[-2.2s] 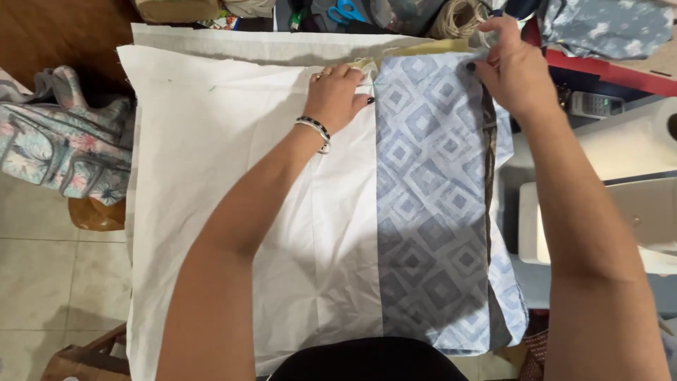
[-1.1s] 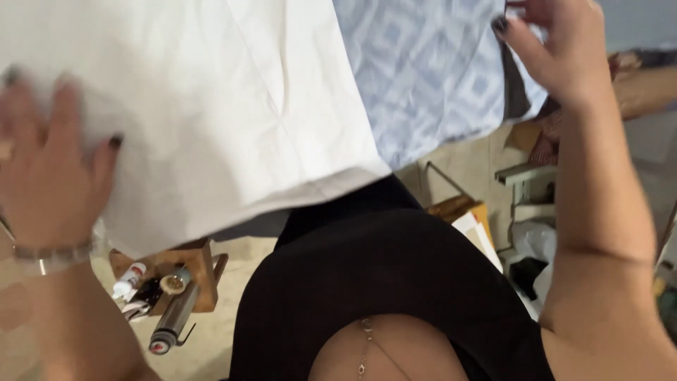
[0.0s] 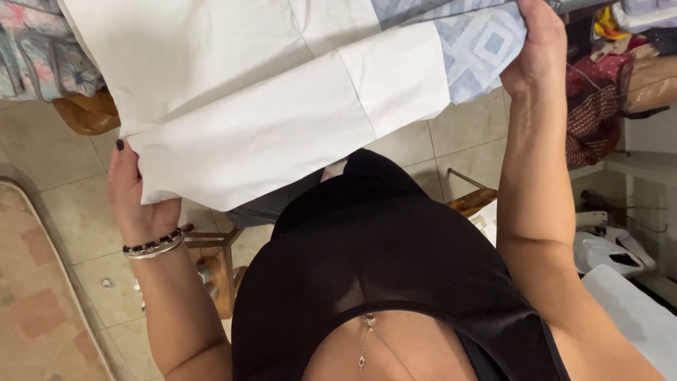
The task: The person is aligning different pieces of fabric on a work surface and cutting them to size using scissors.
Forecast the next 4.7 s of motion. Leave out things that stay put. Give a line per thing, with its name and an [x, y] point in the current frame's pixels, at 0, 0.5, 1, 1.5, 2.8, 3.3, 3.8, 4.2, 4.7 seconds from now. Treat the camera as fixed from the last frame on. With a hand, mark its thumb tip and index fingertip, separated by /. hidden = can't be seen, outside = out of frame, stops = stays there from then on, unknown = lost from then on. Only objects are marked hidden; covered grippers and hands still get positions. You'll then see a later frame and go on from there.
white and blue patchwork fabric: [307, 74] [305, 15] outside outside outside outside outside [297, 26] [309, 21]
left hand: [127, 138]/[139, 122] [187, 190]/[193, 204] outside outside outside unknown
right hand: outside/[530, 23] [472, 101]/[470, 111] outside outside unknown

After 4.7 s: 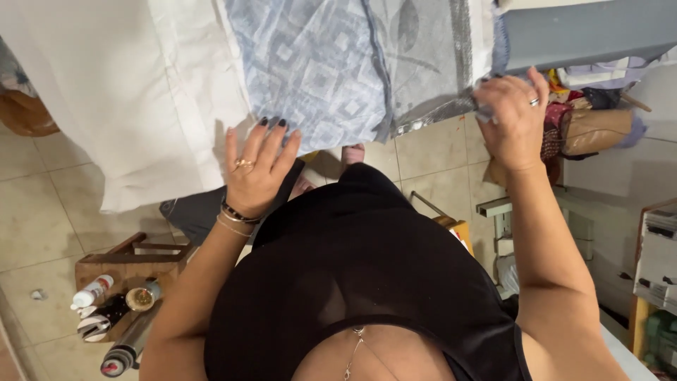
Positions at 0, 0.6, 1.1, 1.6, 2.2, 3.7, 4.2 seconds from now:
white and blue patchwork fabric: [259, 69] [278, 57] [319, 8] [272, 73] [339, 69] [436, 10] [436, 24]
metal scissors: hidden hidden hidden outside [630, 5] outside [554, 52]
left hand: [292, 136]/[296, 133] [453, 123]/[462, 109] [511, 97]/[505, 97] [469, 128]/[482, 127] [435, 116]/[434, 115] [513, 74]/[475, 71] [516, 78]/[492, 70]
right hand: [473, 97]/[475, 89] [478, 128]/[475, 128] outside outside [644, 28]/[636, 15] [540, 42]/[545, 29] [591, 74]/[574, 55]

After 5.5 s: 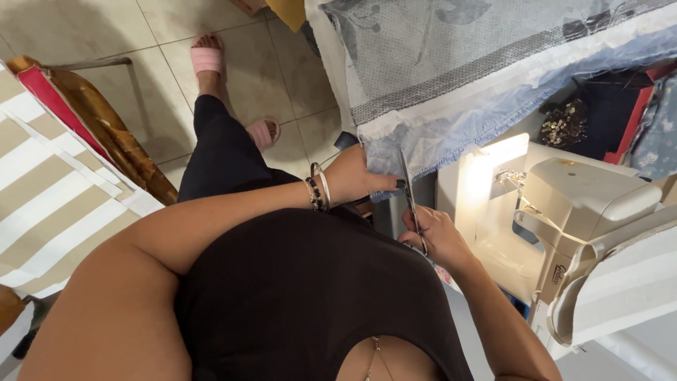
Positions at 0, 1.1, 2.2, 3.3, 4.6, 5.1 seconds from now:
white and blue patchwork fabric: [465, 48] [467, 42] [462, 42] [468, 35] [468, 8] outside
metal scissors: [411, 206] [410, 191] [416, 197] [408, 178] [402, 154] [394, 142]
left hand: [398, 177]/[399, 163] [400, 183]/[398, 150] [392, 140]/[387, 111] [387, 141]/[376, 129] [387, 111]/[386, 93] [386, 111]/[384, 88]
right hand: [400, 240]/[411, 229] [396, 226]/[408, 216] [403, 233]/[418, 224] [394, 219]/[407, 204] [387, 197]/[400, 189] [379, 188]/[393, 180]

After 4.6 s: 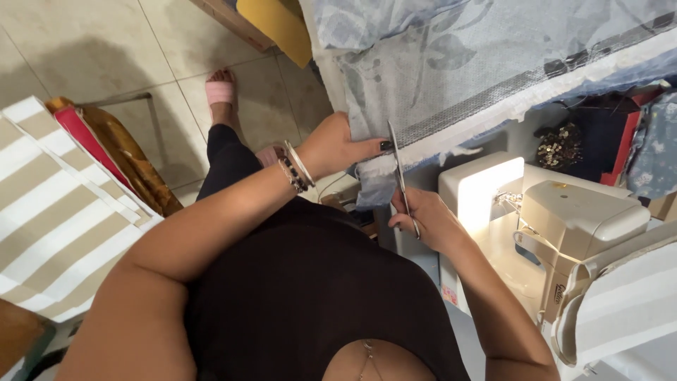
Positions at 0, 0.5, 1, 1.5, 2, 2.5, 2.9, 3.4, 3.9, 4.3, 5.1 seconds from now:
white and blue patchwork fabric: [455, 53] [454, 43] [461, 37] [460, 28] [454, 16] outside outside outside outside outside outside
metal scissors: [402, 180] [394, 169] [390, 154] [386, 137] [384, 132] [382, 129] [380, 118] [394, 135] [389, 87] [385, 77] [377, 45]
left hand: [386, 143]/[386, 126] [385, 142]/[384, 121] [386, 145]/[382, 126] [372, 113]/[369, 107] [368, 114]/[366, 113] [362, 61]/[359, 43] [357, 70]/[355, 55] [352, 53]/[348, 48] [358, 63]/[361, 62] [365, 57]/[369, 57] [364, 65]/[370, 67]
right hand: [389, 221]/[401, 212] [381, 213]/[395, 204] [377, 190]/[392, 189] [361, 162]/[379, 165] [367, 170]/[373, 165] [365, 169]/[373, 155] [358, 154]/[367, 144] [393, 193]/[400, 194] [392, 124]/[403, 148] [365, 115]/[380, 125] [352, 80]/[375, 95]

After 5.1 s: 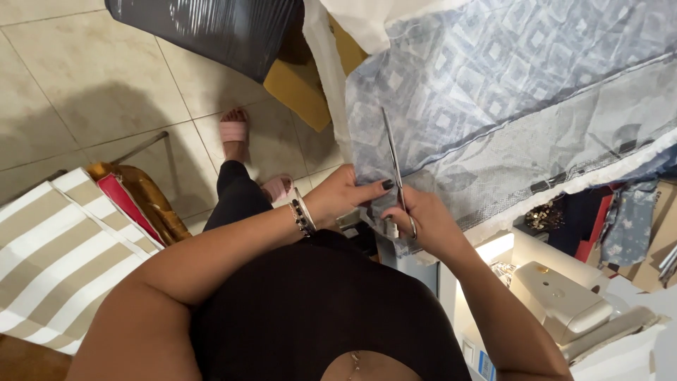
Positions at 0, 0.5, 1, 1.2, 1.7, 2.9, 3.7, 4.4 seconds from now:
white and blue patchwork fabric: [497, 74] [511, 52] [514, 33] [516, 29] [521, 29] [485, 2] outside outside
metal scissors: [399, 180] [388, 159] [384, 144] [383, 133] [378, 147] [369, 117] [367, 93] [365, 71]
left hand: [386, 186]/[390, 185] [369, 91]/[366, 104] [365, 93]/[363, 103] [362, 102]/[363, 103] [367, 63]/outside [348, 54]/[333, 53] [345, 55]/[329, 52] [340, 62]/[328, 54]
right hand: [379, 212]/[395, 216] [375, 204]/[390, 205] [373, 191]/[389, 194] [370, 176]/[386, 175] [367, 182]/[382, 181] [355, 165]/[369, 158] [348, 139]/[362, 130] [344, 114]/[364, 116]

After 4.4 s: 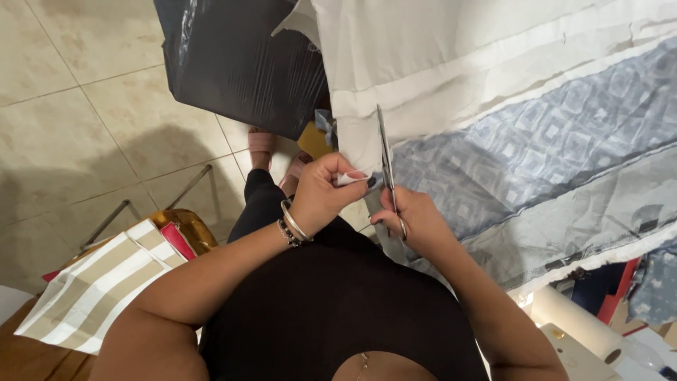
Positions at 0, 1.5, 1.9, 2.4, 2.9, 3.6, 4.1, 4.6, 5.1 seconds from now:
white and blue patchwork fabric: [513, 122] [556, 102] [566, 99] [527, 71] [518, 64] [508, 42] [511, 36] [512, 27] outside
metal scissors: [389, 178] [390, 144] [389, 139] [382, 134] [377, 125] [372, 101] [370, 80] [368, 67] [366, 74]
left hand: [367, 181]/[357, 172] outside/[343, 1] [339, 15]/[331, 7] [357, 87]/[357, 65] [349, 88]/[351, 69] [341, 100]/[342, 82] [338, 112]/[339, 103] [321, 60]/[331, 62] outside
right hand: [370, 219]/[388, 213] [373, 185]/[386, 182] [378, 184]/[390, 178] [372, 187]/[383, 178] [356, 172]/[375, 165] [358, 164]/[378, 161] [355, 142]/[377, 145] [353, 129]/[380, 134] [355, 129]/[372, 140]

